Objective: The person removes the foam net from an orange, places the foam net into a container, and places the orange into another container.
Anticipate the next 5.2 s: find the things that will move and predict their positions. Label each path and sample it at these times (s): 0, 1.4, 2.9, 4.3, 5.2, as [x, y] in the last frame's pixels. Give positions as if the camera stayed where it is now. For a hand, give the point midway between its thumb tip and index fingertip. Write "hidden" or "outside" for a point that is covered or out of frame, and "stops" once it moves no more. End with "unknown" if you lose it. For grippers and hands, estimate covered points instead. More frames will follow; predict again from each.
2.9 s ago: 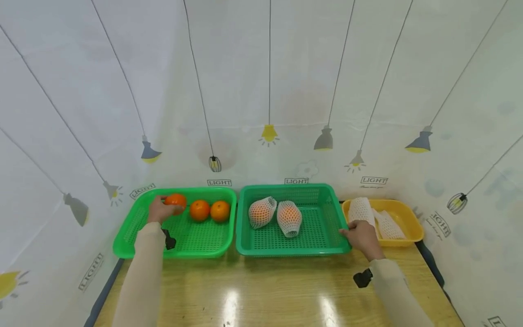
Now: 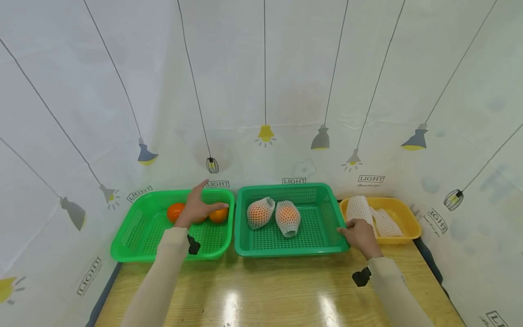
orange: [259, 213] [260, 213] [260, 206] [264, 221] [272, 260]
white foam net: [261, 212] [263, 212] [263, 207] [265, 221] [273, 261]
left hand: [220, 191] [266, 204] [263, 203] [266, 215] [273, 254]
right hand: [339, 226] [339, 225] [339, 226] [339, 226] [319, 226]

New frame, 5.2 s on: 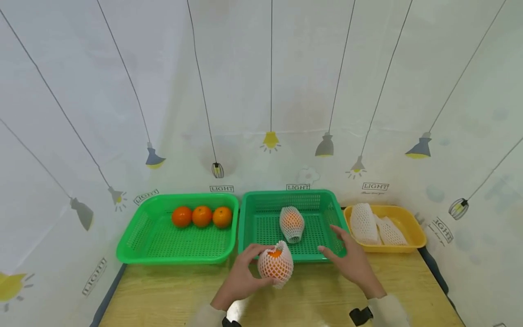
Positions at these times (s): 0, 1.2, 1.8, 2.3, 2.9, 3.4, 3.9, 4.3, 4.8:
orange: [275, 264] [277, 291] [276, 300] stops
white foam net: [276, 265] [277, 292] [276, 297] stops
left hand: [277, 258] [280, 283] [276, 282] [276, 284] [278, 284] [277, 283] [271, 284] [275, 282] [275, 286]
right hand: [323, 232] [279, 280] [277, 283] stops

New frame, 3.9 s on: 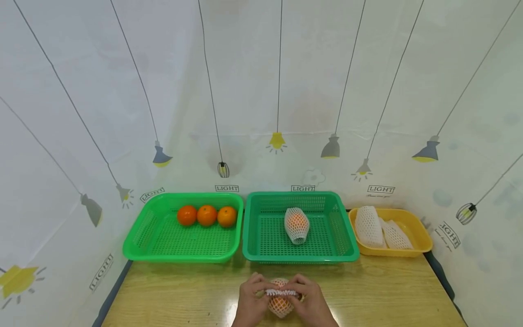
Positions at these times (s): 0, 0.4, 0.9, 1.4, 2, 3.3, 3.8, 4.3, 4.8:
left hand: [275, 284] [280, 282] [279, 287] [275, 285] [277, 285] [275, 283] [279, 283] [285, 289] [285, 290]

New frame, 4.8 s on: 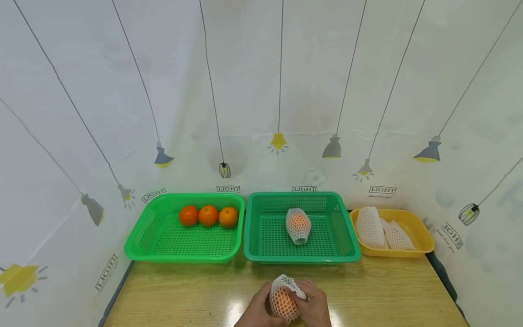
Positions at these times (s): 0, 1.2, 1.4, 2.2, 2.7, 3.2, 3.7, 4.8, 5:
white foam net: [285, 296] [286, 294] [287, 290] [314, 264] [343, 243] [377, 224] [395, 219] [398, 223] [392, 224]
right hand: [286, 278] [291, 278] [295, 274] [319, 247] [347, 230] [380, 214] [394, 209] [393, 223] [384, 221]

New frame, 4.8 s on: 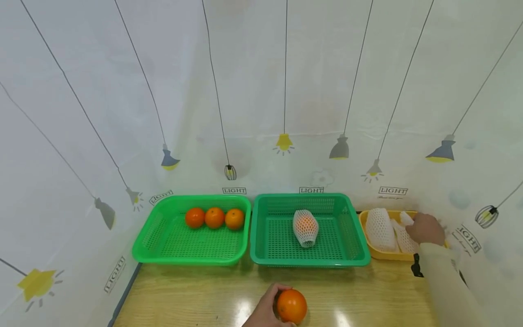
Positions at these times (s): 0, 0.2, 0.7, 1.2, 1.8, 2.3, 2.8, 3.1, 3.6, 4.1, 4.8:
orange: [292, 306] [292, 307] [291, 306] [291, 304] [279, 290] [258, 266] [235, 236] [213, 219] [192, 210] [179, 211] [173, 220]
left hand: [293, 296] [293, 297] [293, 297] [292, 294] [280, 279] [259, 258] [238, 230] [218, 214] [197, 203] [182, 204] [174, 216]
right hand: [404, 225] [395, 223] [393, 221] [392, 220] [368, 226] [358, 236] stops

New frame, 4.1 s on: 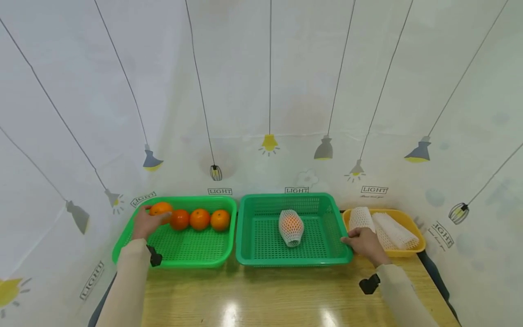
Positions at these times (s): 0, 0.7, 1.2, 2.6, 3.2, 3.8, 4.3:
orange: [162, 213] [156, 222] stops
left hand: [165, 206] [158, 218] [163, 221] [165, 204] [194, 198] [235, 201] [261, 206]

